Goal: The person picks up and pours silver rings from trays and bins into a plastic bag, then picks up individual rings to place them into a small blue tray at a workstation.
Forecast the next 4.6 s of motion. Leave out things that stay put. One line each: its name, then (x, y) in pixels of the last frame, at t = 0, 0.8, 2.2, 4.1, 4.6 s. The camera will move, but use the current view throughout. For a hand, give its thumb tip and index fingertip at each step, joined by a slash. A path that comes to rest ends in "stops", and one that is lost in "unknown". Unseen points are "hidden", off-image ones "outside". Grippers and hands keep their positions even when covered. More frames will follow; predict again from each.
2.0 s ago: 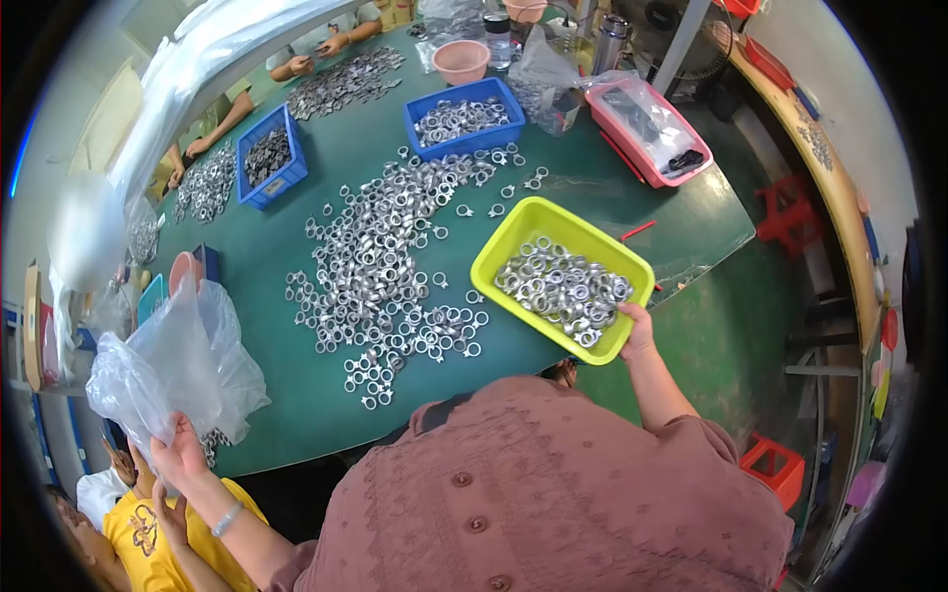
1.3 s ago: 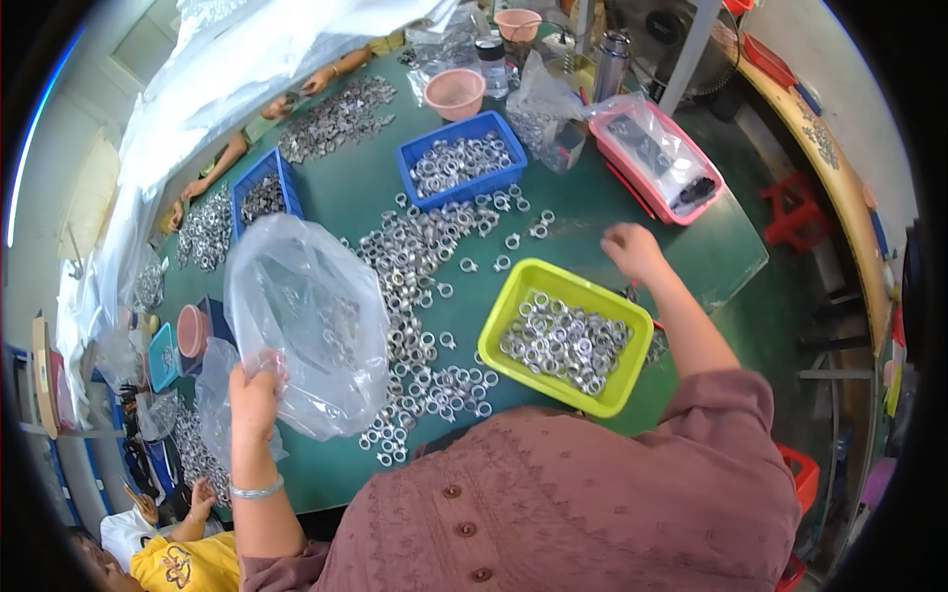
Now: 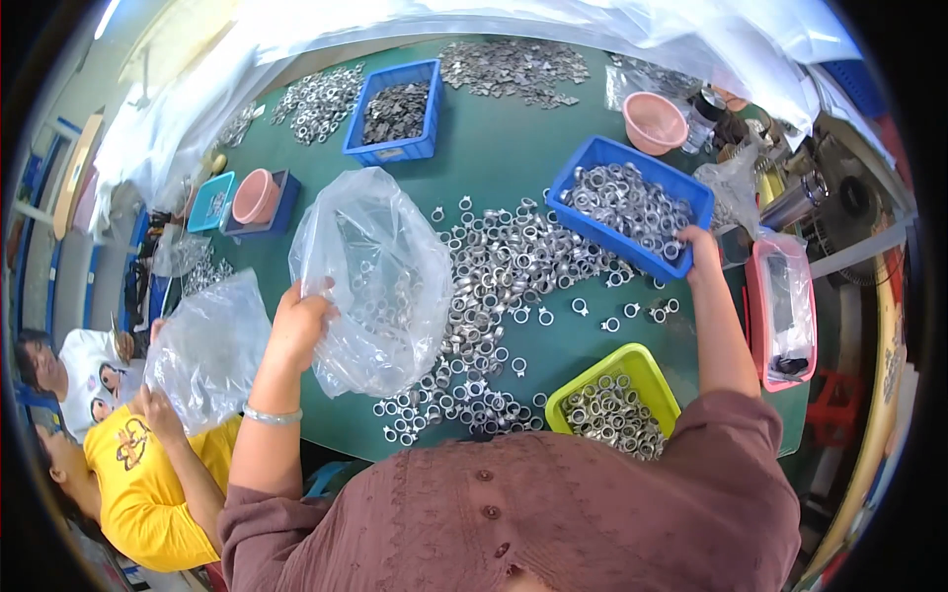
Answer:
blue plastic tray: (630, 207) (422, 312) (577, 314) (593, 176) (593, 176)
large clear plastic bag: (370, 281) (284, 337) (537, 351) (527, 339) (560, 312)
left hand: (325, 298)/(331, 281) (348, 361)/(366, 324) (493, 335)/(506, 320) (461, 382)/(468, 350) (504, 278)/(521, 255)
right hand: (679, 234)/(681, 216) (490, 316)/(492, 250) (588, 318)/(568, 241) (707, 306)/(722, 301) (638, 459)/(647, 443)

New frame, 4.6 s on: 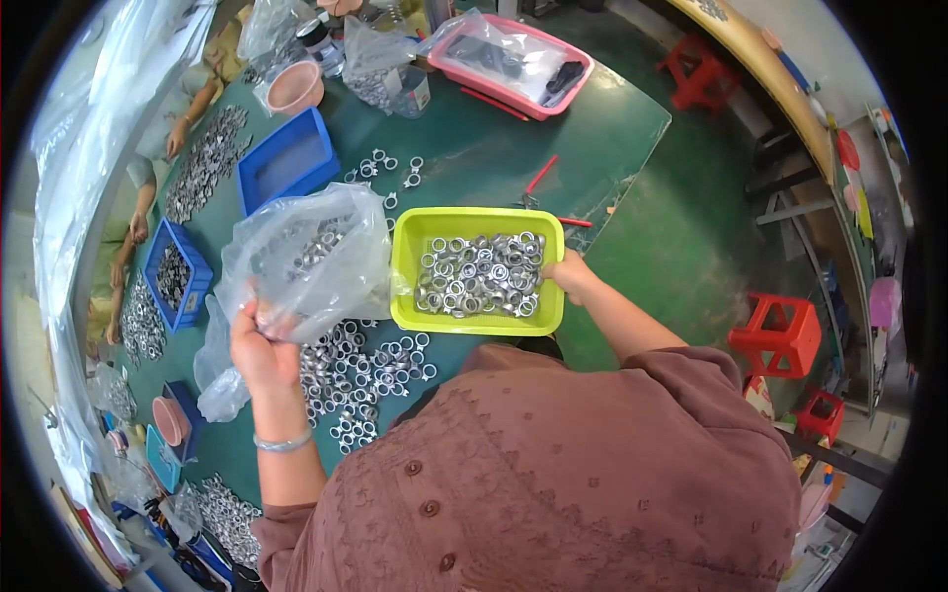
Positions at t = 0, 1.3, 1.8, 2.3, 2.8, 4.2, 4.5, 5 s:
lime green plastic basket: (477, 272) (612, 203) (553, 192) (525, 182) (502, 162) (382, 164) (293, 371) (311, 439)
large clear plastic bag: (308, 263) (462, 256) (461, 276) (493, 273) (502, 268) (445, 278) stops
left hand: (248, 289)/(252, 266) (419, 300)/(419, 279) (403, 223)/(421, 223) (469, 228)/(465, 199) (459, 223)/(453, 200) (354, 390)/(360, 372) (283, 471)/(304, 429) (316, 504)/(318, 484)
right hand: (543, 271)/(538, 254) (668, 239)/(667, 206) (633, 185)/(632, 140) (564, 154)/(560, 102) (523, 142)/(485, 79) (509, 81)/(478, 82) (307, 326)/(302, 299) (303, 403)/(294, 348)

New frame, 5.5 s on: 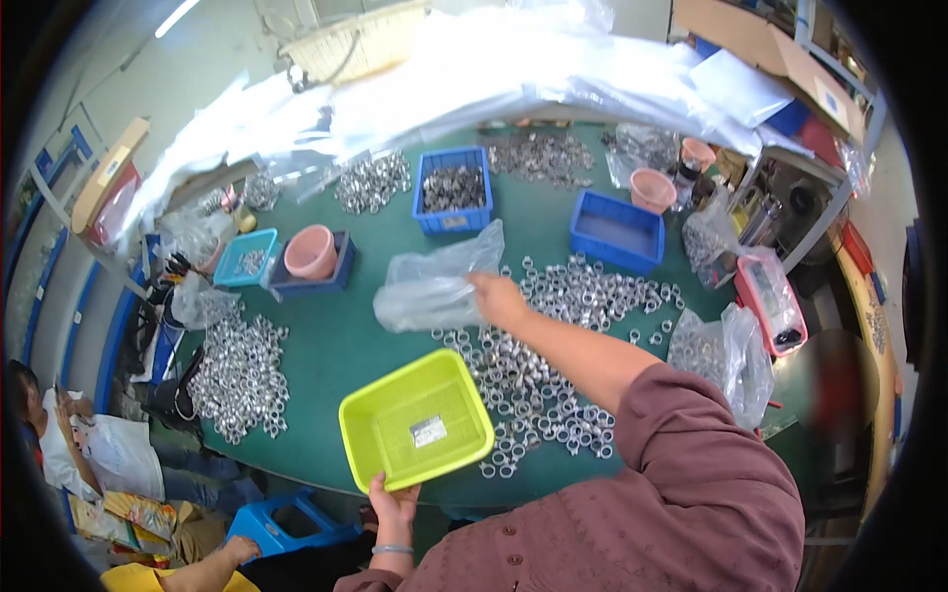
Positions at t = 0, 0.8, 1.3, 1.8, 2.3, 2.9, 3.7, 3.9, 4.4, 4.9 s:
lime green plastic basket: (416, 422) (412, 415) (397, 396) (438, 354) (479, 343) (432, 340) (415, 270) stops
large clear plastic bag: (721, 360) (721, 360) (721, 360) (721, 360) (750, 361) (728, 370) (713, 353) stops
small empty clear plastic bag: (438, 284) outside hidden hidden hidden hidden hidden hidden hidden hidden
left hand: (379, 472)/(390, 459) (376, 461)/(390, 451) (359, 447)/(369, 435) (380, 399)/(393, 392) (406, 383)/(412, 373) (368, 386)/(379, 378) (364, 300)/(369, 303) (364, 294)/(370, 303) (507, 302)/(508, 286) (582, 282)/(582, 270)

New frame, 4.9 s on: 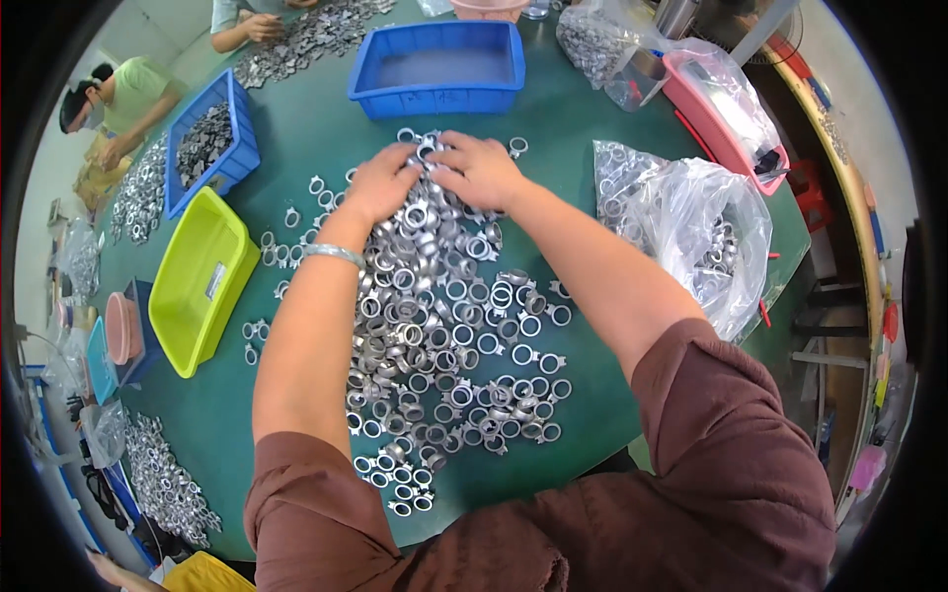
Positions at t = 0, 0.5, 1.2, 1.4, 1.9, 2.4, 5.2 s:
heap of silver rings: (427, 311) (424, 354) (422, 341) (415, 343) (424, 348) (430, 366) (439, 403)
left hand: (418, 167)/(415, 148) (437, 291)/(443, 258) (324, 226)/(304, 204) (333, 247)/(319, 226) (323, 230)/(296, 211) (360, 266)/(354, 239) unknown
right hand: (437, 181)/(432, 165) (471, 307)/(465, 276) (386, 188)/(383, 160) (394, 254)/(393, 224) (319, 228)/(322, 212) (366, 271)/(364, 246) (608, 526)/(604, 504)

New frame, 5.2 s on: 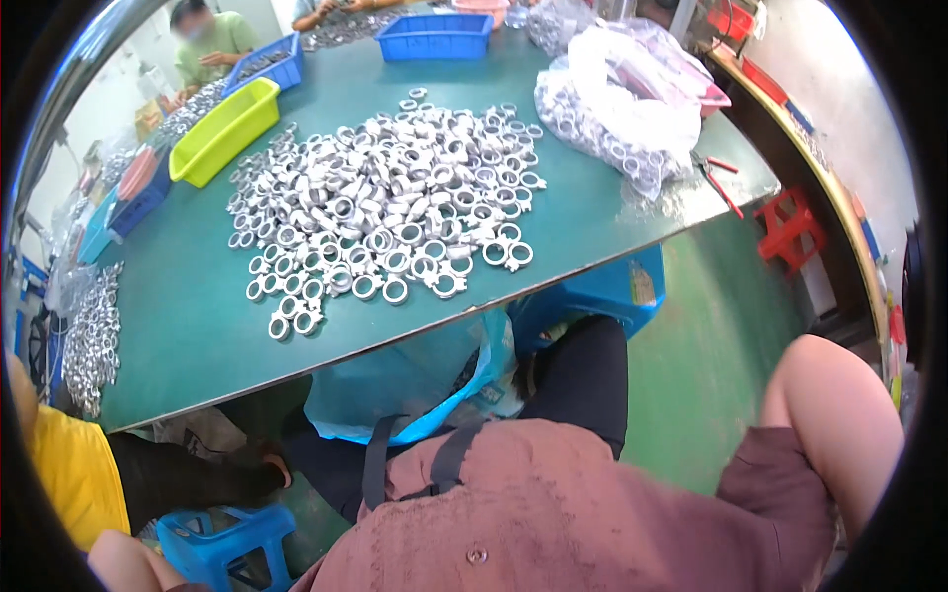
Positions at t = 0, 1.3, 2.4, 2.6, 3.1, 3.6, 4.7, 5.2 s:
silver ring: hidden (386, 299) (389, 305) (391, 303) (391, 302) (386, 309) (393, 318) (358, 361)
right hand: (580, 372)/(567, 328) (404, 304)/(388, 272) (411, 304)/(390, 280) (413, 293)/(391, 281) (408, 287)/(389, 285) (408, 307)/(388, 289) (415, 304)/(393, 280) (424, 301)/(412, 288)

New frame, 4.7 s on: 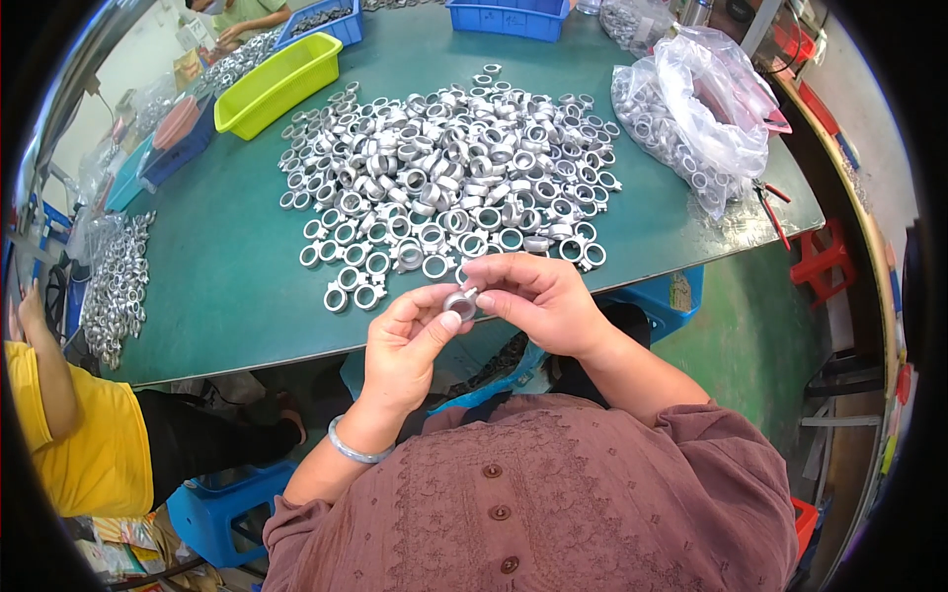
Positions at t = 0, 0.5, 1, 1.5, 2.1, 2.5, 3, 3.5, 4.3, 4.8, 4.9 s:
silver ring: (459, 306) (414, 344) (407, 343) (409, 345) (406, 344) (408, 340) (413, 339) (414, 341) (410, 354) hidden hidden
silver ring: (465, 274) (468, 275) (447, 305) (451, 310) (448, 309) (453, 304) (453, 311) (457, 312) (413, 339) (436, 351) (437, 348)
silver ring: hidden hidden hidden (493, 255) (493, 255) (493, 255) (493, 255) (493, 255) (492, 249) (450, 301) (447, 298)
left hand: (454, 323)/(451, 290) (425, 323)/(434, 314) (445, 322)/(450, 300) (449, 329)/(446, 295) (445, 329)/(413, 274) (456, 327)/(418, 267) (450, 321)/(449, 288) (459, 335)/(426, 269) (405, 296)/(426, 298) (432, 309)/(444, 306) (439, 313)/(450, 308)
right hand: (487, 296)/(468, 270) (488, 290)/(479, 276) (466, 320)/(468, 295) (466, 319)/(465, 293) (474, 318)/(465, 299) (478, 311)/(464, 294) (480, 317)/(472, 303) (484, 314)/(472, 279) (487, 269)/(479, 260) (469, 315)/(462, 287) (464, 316)/(459, 297)

